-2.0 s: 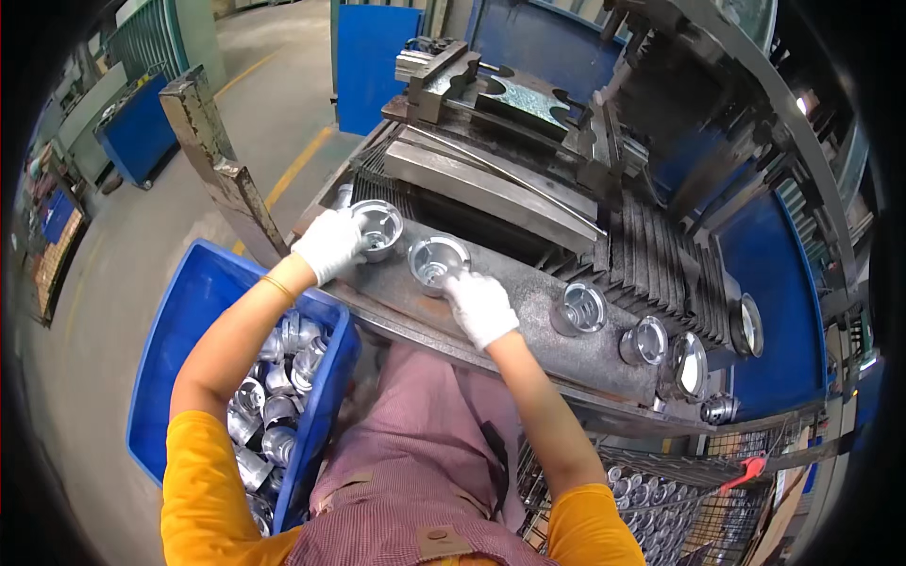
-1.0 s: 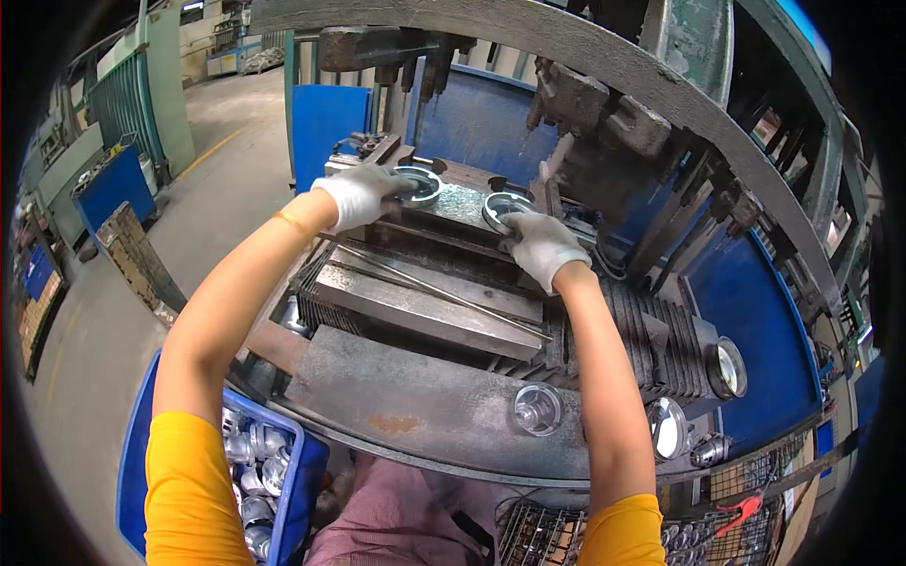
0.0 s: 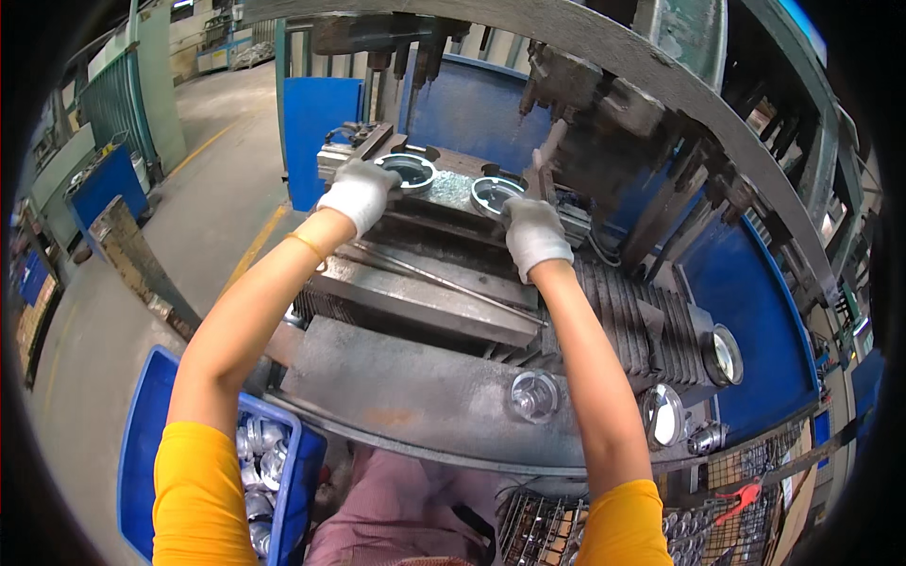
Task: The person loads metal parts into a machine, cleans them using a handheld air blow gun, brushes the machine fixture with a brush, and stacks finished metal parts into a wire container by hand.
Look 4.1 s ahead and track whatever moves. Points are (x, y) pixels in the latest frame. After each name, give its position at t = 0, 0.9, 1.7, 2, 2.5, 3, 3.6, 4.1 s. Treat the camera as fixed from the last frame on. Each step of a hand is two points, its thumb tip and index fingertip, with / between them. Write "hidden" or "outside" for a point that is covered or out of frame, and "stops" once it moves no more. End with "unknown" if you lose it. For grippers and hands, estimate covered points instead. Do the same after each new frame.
shiny metal cup-shaped part: (405, 173) (427, 227) stops
shiny metal cup-shaped part: (498, 195) (518, 241) stops
shiny metal cup-shaped part: (532, 396) (520, 391) (414, 381) (406, 377) (403, 381) (412, 394) (413, 384) (407, 381)
red air blow gun: (745, 498) (749, 486) (456, 436) (443, 419) (439, 420) (442, 421) (460, 414) (455, 414)
left hand: (392, 192)/(383, 188) (508, 416)/(502, 396) (424, 398)/(402, 337) (422, 406)/(392, 336) (415, 384)/(397, 347) (409, 377)/(411, 361) (435, 403)/(404, 348) (421, 395)/(397, 352)
right hand: (512, 218)/(507, 216) (743, 483)/(746, 489) (441, 456)/(448, 459) (436, 440)/(448, 435) (433, 438)/(447, 432) (434, 440)/(449, 437) (450, 429)/(463, 429) (444, 433)/(462, 427)

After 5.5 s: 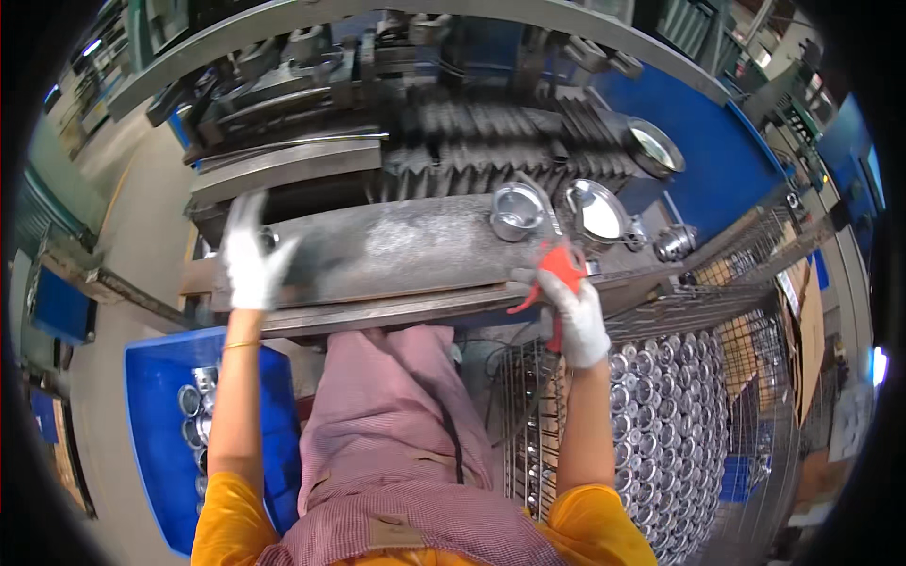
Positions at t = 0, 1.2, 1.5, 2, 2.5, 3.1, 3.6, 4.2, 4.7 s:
shiny metal cup-shaped part: (517, 211) (351, 237) (351, 236) (357, 238) (359, 237) (357, 239) (358, 239) (342, 244) (319, 243)
red air blow gun: (561, 269) (387, 271) (388, 272) (396, 271) (403, 250) (404, 254) (422, 276) (610, 260) (743, 290)
left hand: (296, 235)/(264, 194) (353, 251)/(330, 203) (356, 250)/(333, 205) (350, 228)/(342, 208) (358, 223)/(344, 205) (362, 227)/(346, 212) (363, 228)/(349, 218) (342, 269)/(326, 218) (308, 277)/(310, 248)
right hand: (549, 269)/(536, 256) (381, 288)/(396, 290) (381, 290)/(398, 288) (390, 287)/(406, 288) (395, 267)/(411, 271) (394, 270)/(411, 274) (413, 291)/(432, 292) (584, 258)/(600, 245) (574, 243)/(580, 206)

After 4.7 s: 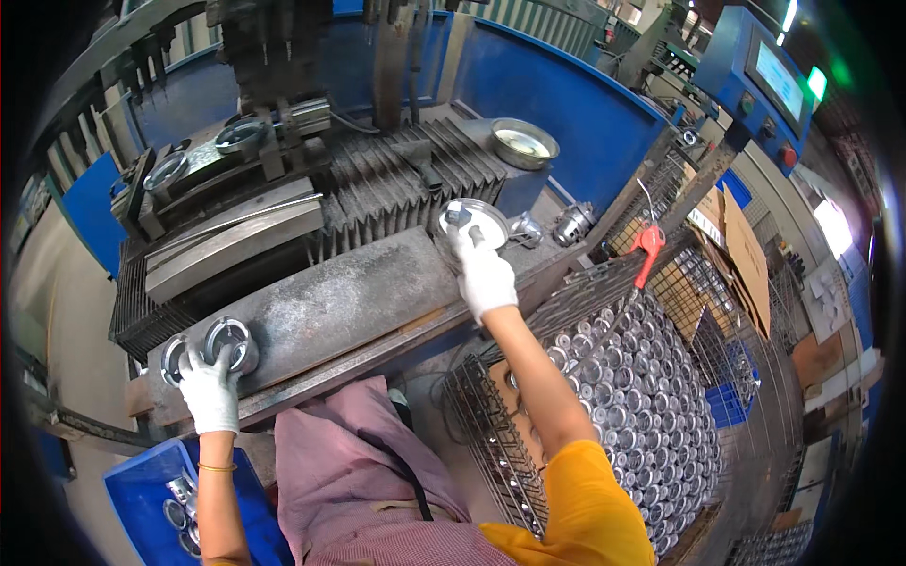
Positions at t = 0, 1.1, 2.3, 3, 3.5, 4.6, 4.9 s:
shiny metal cup-shaped part: (229, 345) (251, 350) (244, 347) (261, 338) (248, 351) (236, 349) (227, 347)
small dark-handled brush: (460, 226) (257, 79) (361, 137) (201, 180) (126, 217) (471, 227) (458, 230)
left hand: (233, 377)/(225, 350) (247, 383)/(235, 358) (237, 382)/(230, 358) (238, 370)/(238, 355) (235, 364)/(227, 363) (225, 383)/(223, 361) (210, 380)/(213, 363)
right hand: (462, 270)/(458, 233) (271, 93)/(270, 76) (408, 157)/(408, 139) (209, 198)/(216, 188) (137, 235)/(134, 222) (487, 238)/(484, 233) (455, 235)/(456, 220)

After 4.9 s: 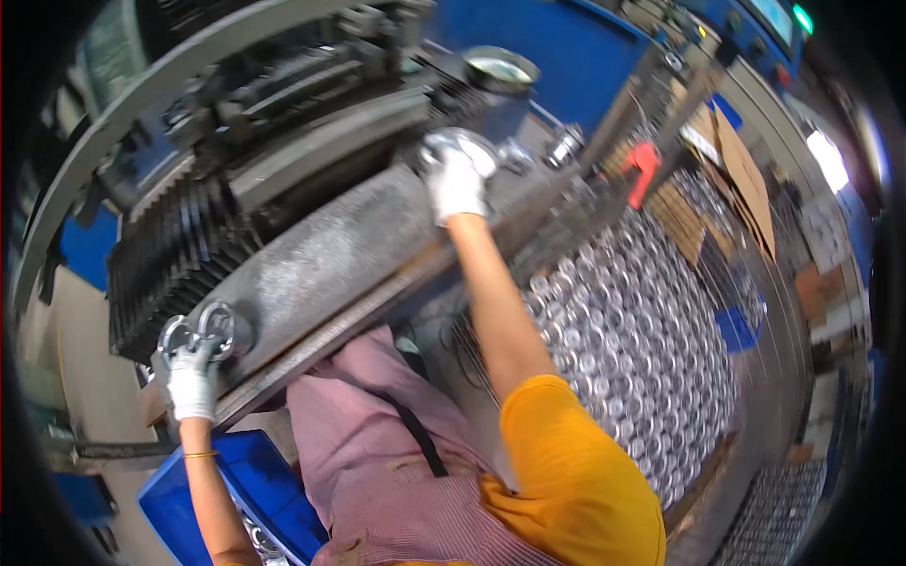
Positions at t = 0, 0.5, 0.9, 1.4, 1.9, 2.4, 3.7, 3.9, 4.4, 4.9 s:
shiny metal cup-shaped part: (178, 340) (445, 325) (424, 356) (458, 364) (494, 406) (462, 380) (562, 354) (527, 345) (509, 341) (513, 336)
shiny metal cup-shaped part: (221, 330) (508, 360) (551, 353) (510, 383) (549, 371) (506, 305) (502, 299) stops
left hand: (209, 367)/(209, 349) (439, 369)/(473, 349) (429, 383)/(450, 359) (477, 405)/(490, 375) (511, 393)/(506, 383) (465, 392)/(468, 368) (536, 375)/(526, 344) (455, 387)/(450, 366) (379, 392)/(374, 380) (387, 403)/(381, 393)
right hand: (428, 161)/(426, 147) (508, 353)/(506, 343) (560, 356)/(562, 356) (514, 378)/(513, 381) (545, 381)/(532, 369) (498, 323)/(506, 297) (550, 363)/(565, 349) (525, 340)/(524, 344) (506, 342)/(520, 332) (509, 344)/(505, 335)

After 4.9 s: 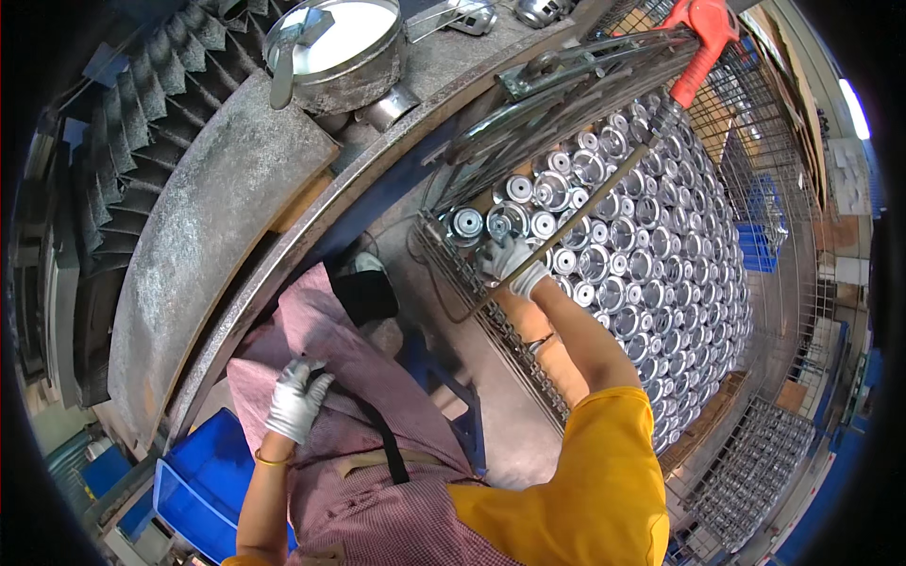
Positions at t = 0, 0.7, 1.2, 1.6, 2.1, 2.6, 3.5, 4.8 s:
shiny metal cup-shaped part: hidden hidden hidden hidden hidden hidden (182, 165) (214, 140)
left hand: (328, 381)/(320, 368) (337, 384)/(331, 366) (340, 379)/(332, 360) (281, 436)/(265, 407) unknown
right hand: (489, 270)/(484, 258) (487, 262)/(490, 256) (493, 261)/(494, 249) (608, 263)/(622, 244) unknown

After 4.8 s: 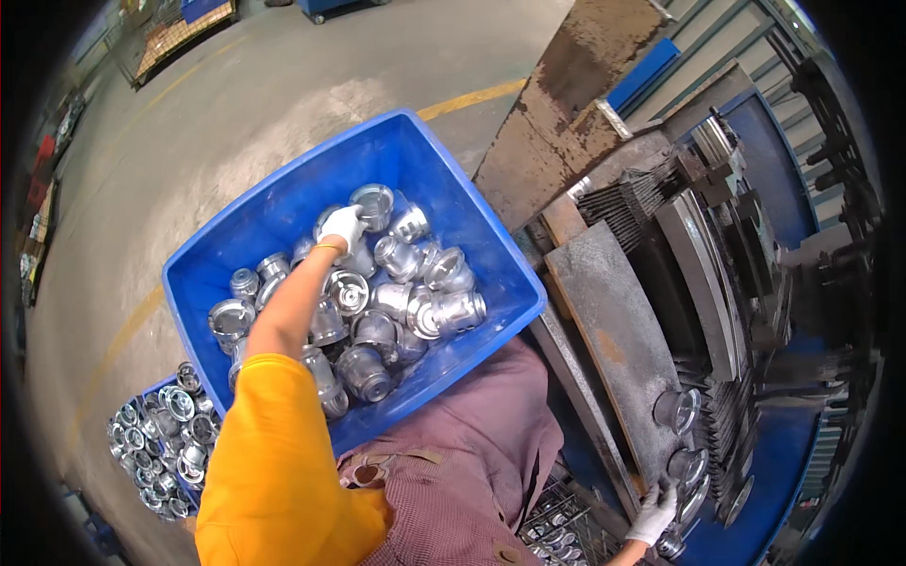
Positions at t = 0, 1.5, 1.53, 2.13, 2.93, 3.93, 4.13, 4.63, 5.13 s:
shiny metal cup-shaped part: (677, 410) (677, 410) (677, 410) (677, 410) (677, 410) (647, 371) (645, 365) (637, 336) (631, 327)
red air blow gun: outside outside outside outside outside outside outside (655, 416) (653, 403)
shiny metal cup-shaped part: (330, 224) (678, 257) (700, 245) (748, 202) (748, 208) (762, 214) stops
shiny metal cup-shaped part: (371, 207) (731, 357) (749, 352) (774, 282) (770, 280) (777, 277) stops
left hand: (367, 225)/(365, 214) (640, 256)/(649, 258) (659, 244)/(670, 247) (720, 193)/(724, 186) (718, 206)/(724, 205) (623, 385)/(668, 346) (623, 383)/(667, 327) (622, 357)/(651, 297) (617, 355)/(641, 291)
right hand: (656, 488)/(665, 482) (706, 381)/(716, 372) (725, 379)/(736, 370) (765, 298)/(762, 291) (762, 303)/(760, 297) outside outside (630, 405)/(615, 410) (629, 395)/(624, 394)

